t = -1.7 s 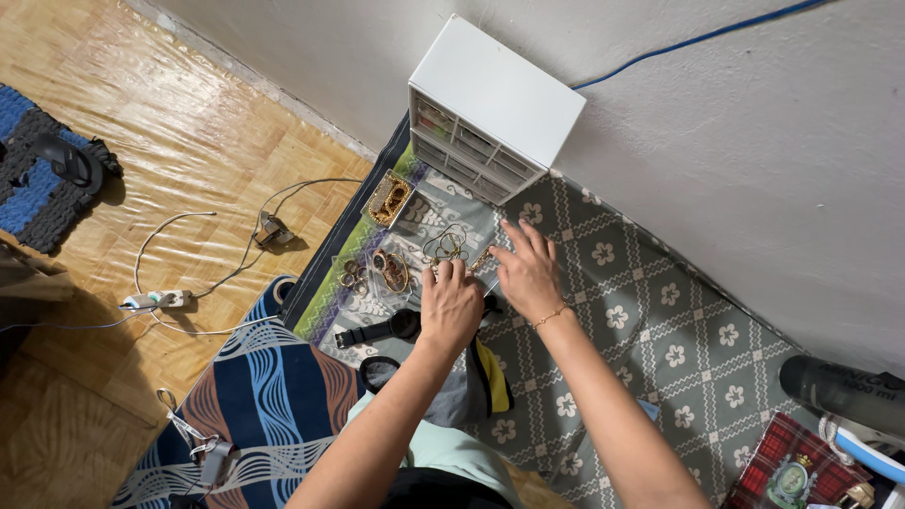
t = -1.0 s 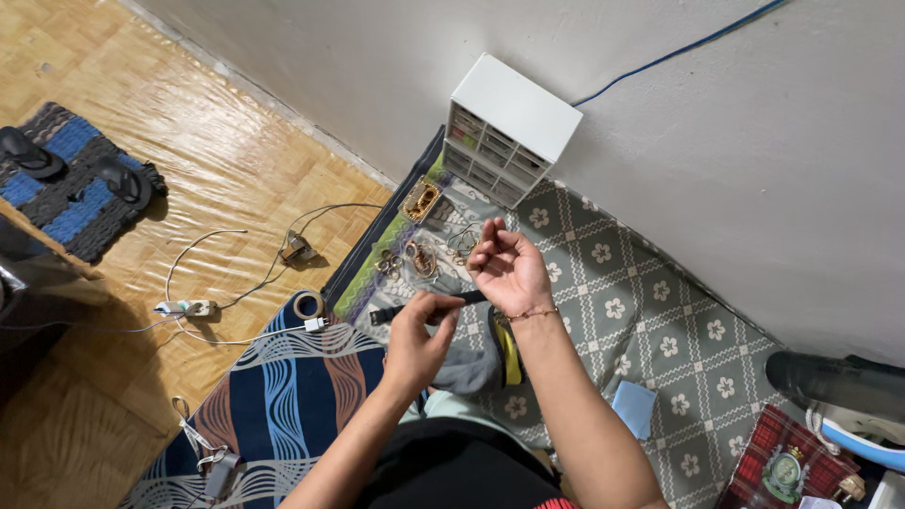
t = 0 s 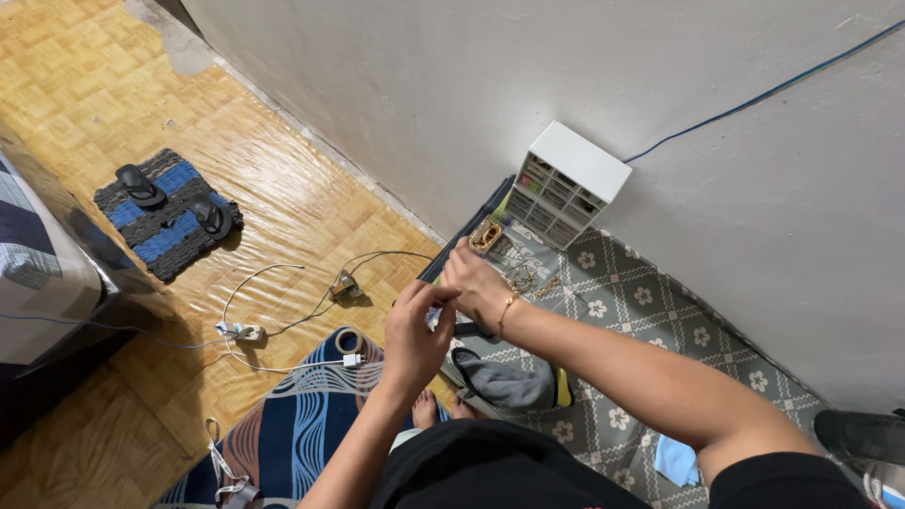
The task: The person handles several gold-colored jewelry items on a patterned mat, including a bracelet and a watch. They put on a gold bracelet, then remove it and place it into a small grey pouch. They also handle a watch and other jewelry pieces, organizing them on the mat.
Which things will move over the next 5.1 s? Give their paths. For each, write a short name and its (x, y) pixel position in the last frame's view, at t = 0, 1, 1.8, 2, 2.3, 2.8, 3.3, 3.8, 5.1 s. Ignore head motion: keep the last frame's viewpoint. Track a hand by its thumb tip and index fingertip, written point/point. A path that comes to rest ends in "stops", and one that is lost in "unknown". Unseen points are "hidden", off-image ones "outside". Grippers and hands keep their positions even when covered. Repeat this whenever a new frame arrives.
gold chain bracelet: (505, 311) (491, 296) (492, 291) (482, 288) (456, 294) (436, 292) (441, 294) (443, 297) (456, 310)
left hand: (453, 305)/(453, 292) (481, 316)/(469, 313) (477, 315)/(470, 306) (469, 309)/(463, 301) (444, 312)/(437, 310) (427, 314)/(419, 305) (433, 315)/(424, 313) (435, 317)/(419, 322) (444, 328)/(432, 327)
right hand: (452, 285)/(458, 271) (448, 277)/(444, 263) (433, 260)/(431, 256) (427, 269)/(425, 259) (395, 269)/(392, 261) (375, 267)/(376, 264) (378, 267)/(378, 264) (384, 271)/(385, 268) (419, 285)/(413, 270)

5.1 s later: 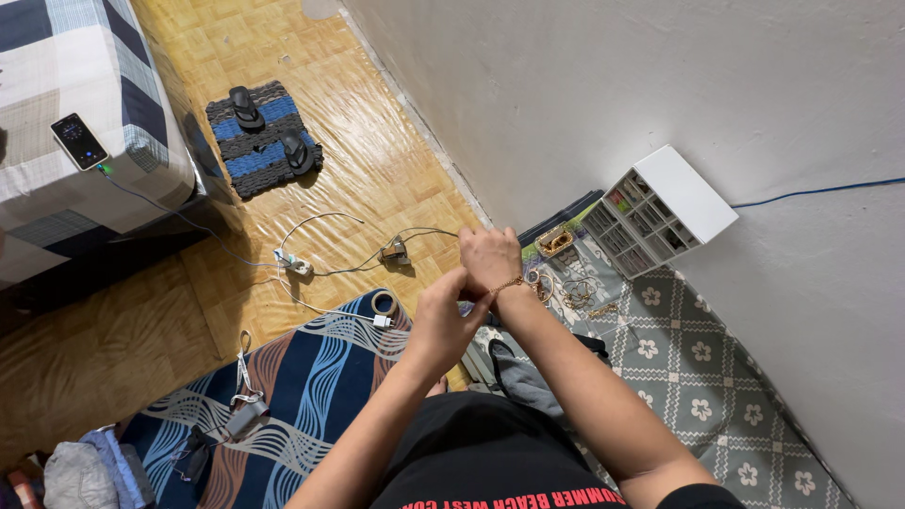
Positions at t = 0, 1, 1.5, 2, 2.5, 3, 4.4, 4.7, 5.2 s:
left hand: (490, 298)/(479, 294) (490, 307)/(477, 303) (493, 287)/(484, 289) (485, 282)/(475, 285) (485, 306)/(475, 293) (491, 324)/(481, 316) (478, 302)/(467, 299) (480, 291)/(475, 286) (486, 305)/(483, 293)
right hand: (471, 261)/(470, 246) (448, 264)/(450, 259) (460, 242)/(469, 238) (469, 237)/(469, 235) (463, 257)/(461, 247) (463, 277)/(462, 266) (462, 258)/(464, 251) (468, 253)/(468, 249) (466, 264)/(468, 255)

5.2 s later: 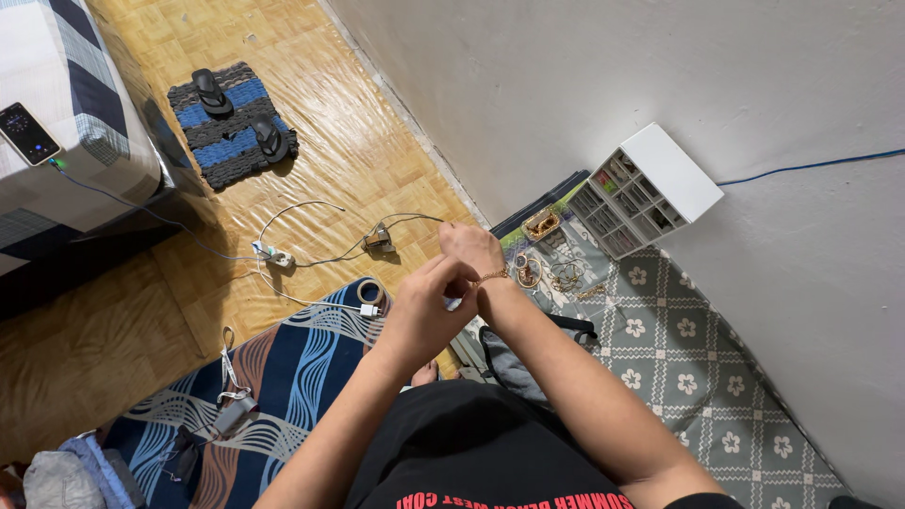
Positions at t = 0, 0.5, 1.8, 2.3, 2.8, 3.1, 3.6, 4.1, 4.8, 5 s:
gold chain bracelet: (491, 277) (503, 286) (524, 285) stops
left hand: (475, 294)/(472, 282) (491, 302)/(495, 285) (507, 304)/(507, 286) (511, 301)/(505, 293) (517, 300)/(511, 291) (515, 303)/(505, 294) (512, 295)/(502, 287) (512, 296)/(507, 283) (513, 307)/(504, 290) (514, 303)/(502, 290)
right hand: (450, 249)/(452, 240) (431, 233)/(432, 229) (493, 213)/(489, 210) (505, 207)/(504, 202) (506, 200)/(504, 196) stops

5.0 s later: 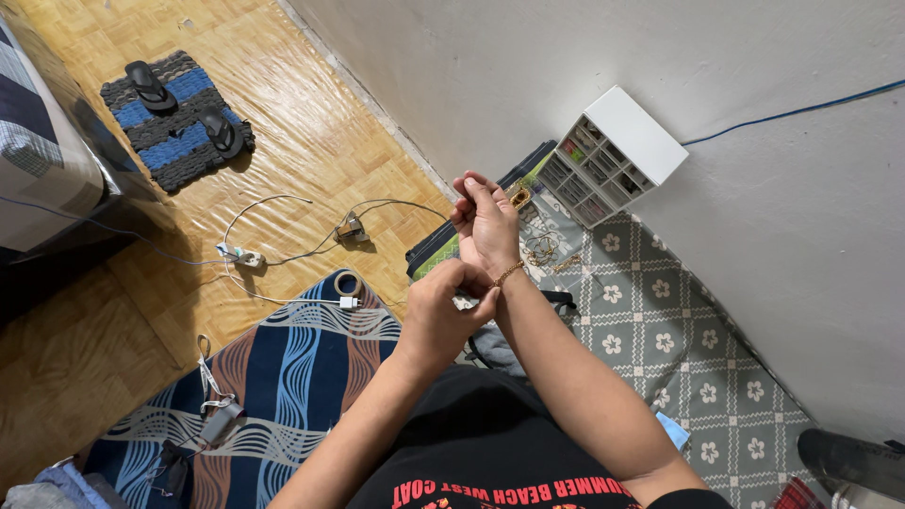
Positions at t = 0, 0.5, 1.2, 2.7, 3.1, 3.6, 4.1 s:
gold chain bracelet: (506, 273) (506, 273) (494, 269) (513, 285) (561, 302) (617, 311) (621, 306)
grey and yellow cloth: (493, 348) (493, 348) (493, 348) (493, 348) (493, 348) (533, 355) (554, 329)
left hand: (495, 293)/(482, 282) (494, 287)/(485, 285) (484, 281)/(477, 281) (504, 289)/(504, 289) (537, 312)/(541, 310) (564, 322)/(547, 308) (554, 301)/(556, 308)
right hand: (472, 182)/(472, 178) (472, 175)/(471, 170) (480, 170)/(469, 166) (523, 276)/(519, 275) (595, 287)/(588, 286) (637, 305)/(635, 295) (640, 305)/(638, 293)

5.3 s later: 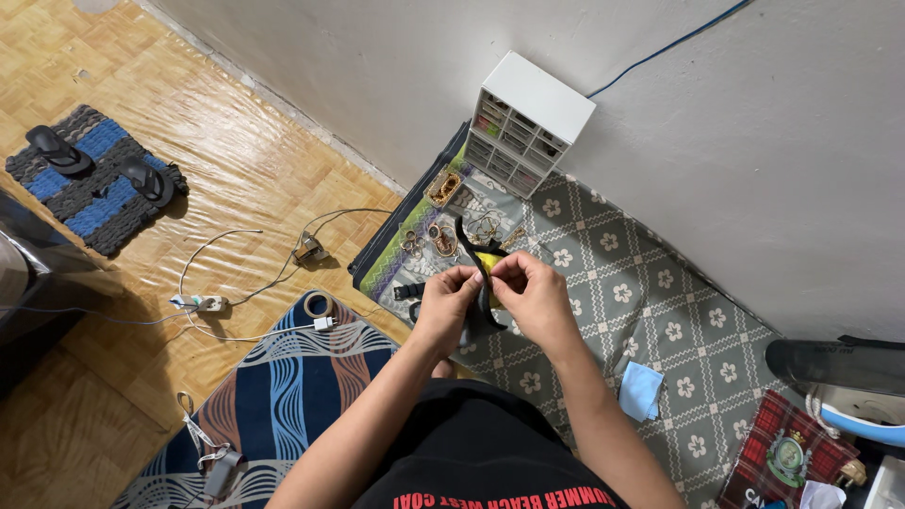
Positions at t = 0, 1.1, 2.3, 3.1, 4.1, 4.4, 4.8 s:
gold chain bracelet: (489, 274) (476, 268) (467, 261) (474, 255) (494, 243) (485, 265) (492, 271)
left hand: (481, 275)/(486, 279) (468, 275)/(478, 276) (456, 267)/(475, 265) (473, 276)/(480, 282) (468, 279)/(476, 283) (464, 275)/(470, 280) (480, 287)/(483, 286)
right hand: (492, 281)/(496, 272) (486, 275)/(485, 265) (474, 256)/(475, 253) (477, 245)/(478, 241) (512, 202)/(509, 200) (502, 254)/(494, 259) (498, 268)/(502, 262)

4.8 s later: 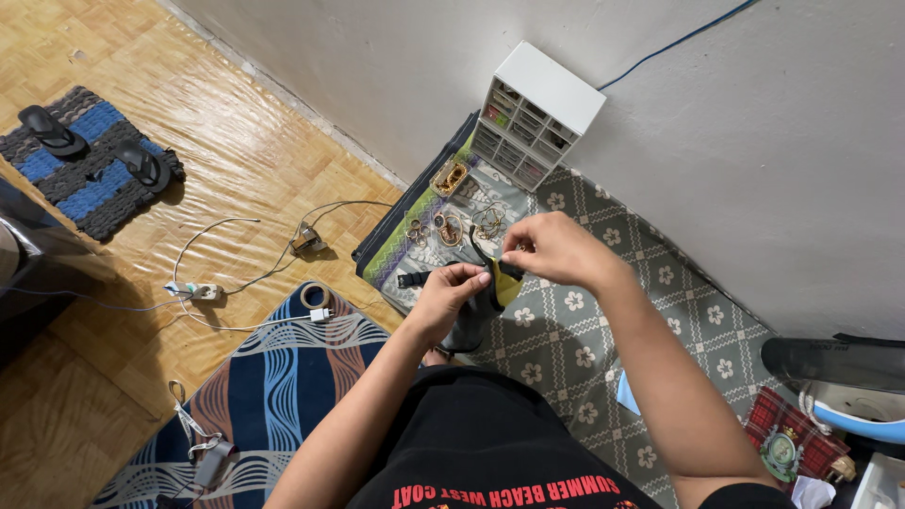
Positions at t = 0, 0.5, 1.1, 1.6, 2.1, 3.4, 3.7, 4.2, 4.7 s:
gold chain bracelet: (501, 262) (523, 235) (540, 226) (555, 224) (545, 246) (445, 255) (409, 254) (404, 238) (432, 204)
grey and yellow cloth: (481, 294) (483, 297) (481, 297) (502, 303) (490, 316) stops
left hand: (486, 278)/(488, 278) (483, 277)/(485, 279) (475, 276)/(479, 276) (507, 290)/(519, 276) (529, 261)/(542, 249) (333, 297)/(326, 310) (276, 309)/(287, 324) (243, 303)/(246, 315) (277, 297)/(284, 290)
right hand: (507, 258)/(510, 254) (532, 228)/(536, 227) (545, 220)/(551, 220) (560, 218)/(563, 218) (549, 237)/(550, 241) (442, 251)/(446, 252) (417, 248)/(411, 249) (429, 242)/(414, 227) (444, 208)/(437, 207)

